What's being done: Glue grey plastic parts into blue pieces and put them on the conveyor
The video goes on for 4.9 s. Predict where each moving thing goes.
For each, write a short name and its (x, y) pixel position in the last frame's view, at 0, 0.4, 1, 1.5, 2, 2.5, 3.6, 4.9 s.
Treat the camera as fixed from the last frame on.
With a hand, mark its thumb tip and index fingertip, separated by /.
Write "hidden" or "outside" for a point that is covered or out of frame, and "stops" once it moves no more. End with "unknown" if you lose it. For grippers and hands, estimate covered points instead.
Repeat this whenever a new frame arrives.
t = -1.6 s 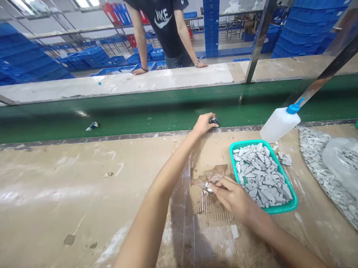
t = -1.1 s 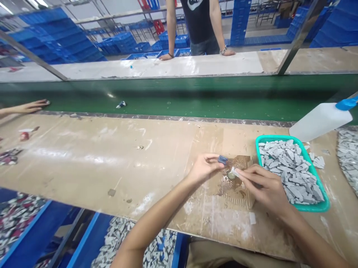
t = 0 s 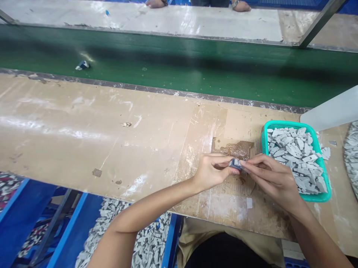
blue plastic piece: (235, 165) (237, 166) (234, 167) (233, 164) (231, 168) (215, 151) (156, 75) (156, 75)
small grey plastic part: (237, 162) (238, 163) (235, 164) (235, 160) (233, 166) (222, 146) hidden hidden
left hand: (245, 174)/(242, 163) (247, 176)/(244, 165) (241, 173)/(241, 161) (243, 171)/(241, 167) (236, 170)/(239, 165) (225, 150)/(220, 145) (228, 100)/(226, 95) (243, 164)/(241, 157)
right hand: (250, 172)/(241, 162) (251, 174)/(242, 164) (248, 175)/(238, 166) (248, 169)/(236, 158) (245, 181)/(242, 167) (304, 148)/(312, 129) (268, 151)/(263, 151) (243, 166)/(240, 157)

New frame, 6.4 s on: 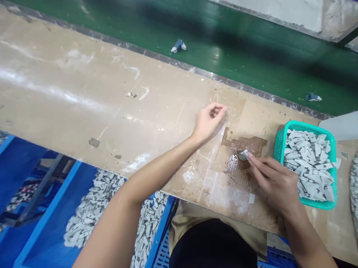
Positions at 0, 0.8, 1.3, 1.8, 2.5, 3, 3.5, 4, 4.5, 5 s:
blue plastic piece: (313, 98) (315, 89) (293, 81) (250, 145) (253, 161) (248, 157) (234, 135) (242, 66) (225, 61) (225, 61)
small grey plastic part: (246, 154) (246, 151) (246, 151) (264, 156) (253, 159) (246, 154) (237, 128) hidden hidden hidden
left hand: (227, 108)/(226, 111) (300, 96)/(296, 89) (277, 87)/(274, 74) (244, 153)/(243, 145) (248, 165)/(254, 162) (245, 161)/(251, 155) (236, 136)/(238, 128) (249, 65)/(247, 65) (266, 110)/(266, 105) (284, 153)/(274, 148)
right hand: (256, 165)/(248, 155) (251, 161)/(241, 155) (252, 162)/(241, 156) (272, 166)/(266, 155) (264, 172)/(262, 163) (260, 168)/(249, 156) (328, 157)/(357, 138) (298, 148)/(292, 141) (284, 152)/(278, 147) (306, 154)/(301, 150)

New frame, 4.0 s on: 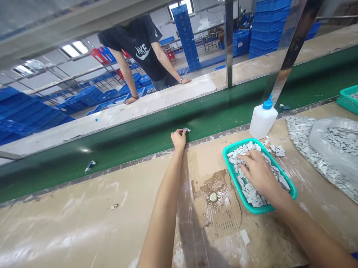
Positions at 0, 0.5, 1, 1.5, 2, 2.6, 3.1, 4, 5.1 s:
blue plastic piece: (184, 131) (172, 136) stops
blue plastic piece: (285, 108) (285, 108) (285, 108) (285, 108) (285, 108) (285, 108) (285, 108) (285, 108) (207, 201)
small grey plastic part: hidden hidden (233, 175) (212, 197) (213, 190) (206, 200) (205, 201) (210, 194) (204, 202)
left hand: (185, 130)/(185, 130) (202, 156)/(201, 151) (214, 185)/(217, 180) (211, 203)/(213, 192) (202, 189)/(200, 180) (176, 167)/(177, 167) (177, 168)/(177, 167) (221, 126)/(230, 119) (211, 208)/(209, 200)
right hand: (242, 162)/(237, 158) (241, 169)/(236, 168) (236, 171)/(232, 170) (212, 204)/(212, 194) (215, 198)/(212, 189) (217, 204)/(201, 201) (218, 204)/(199, 200) (223, 202)/(208, 195) (223, 202)/(202, 204)

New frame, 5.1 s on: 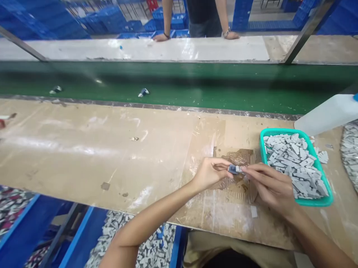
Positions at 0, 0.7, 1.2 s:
blue plastic piece: (233, 170) (233, 173) (220, 165)
small grey plastic part: (238, 169) (232, 170) (222, 159)
left hand: (237, 177)/(235, 170) (236, 175)/(238, 174) (224, 167)/(222, 159)
right hand: (255, 177)/(244, 170) (248, 179)/(231, 172) (276, 162)/(283, 143)

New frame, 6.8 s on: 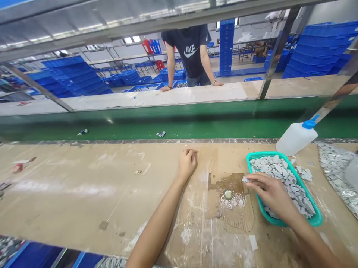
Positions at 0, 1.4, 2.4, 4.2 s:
small grey plastic part: (245, 179) (233, 185) (235, 183) (231, 188)
left hand: (192, 156)/(197, 153) (213, 229)/(218, 178) (210, 217)/(219, 208) (197, 139)/(200, 138)
right hand: (247, 182)/(244, 180) (237, 190)/(231, 184) (239, 186)/(231, 182) (236, 189)/(229, 184)

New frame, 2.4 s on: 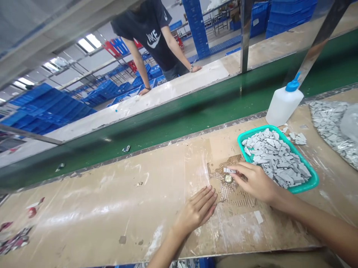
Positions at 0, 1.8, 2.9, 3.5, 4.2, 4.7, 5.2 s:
small grey plastic part: (228, 170) (226, 175) (223, 178) (218, 176) (222, 175) stops
left hand: (213, 207)/(219, 197) (185, 136)/(188, 134) (188, 134)/(191, 133) (189, 135)/(191, 133) stops
right hand: (232, 173)/(224, 170) (231, 175)/(224, 172) (228, 183)/(226, 182) (230, 182)/(215, 179) (230, 180)/(222, 177) (228, 180)/(227, 182) (226, 181)/(228, 180)

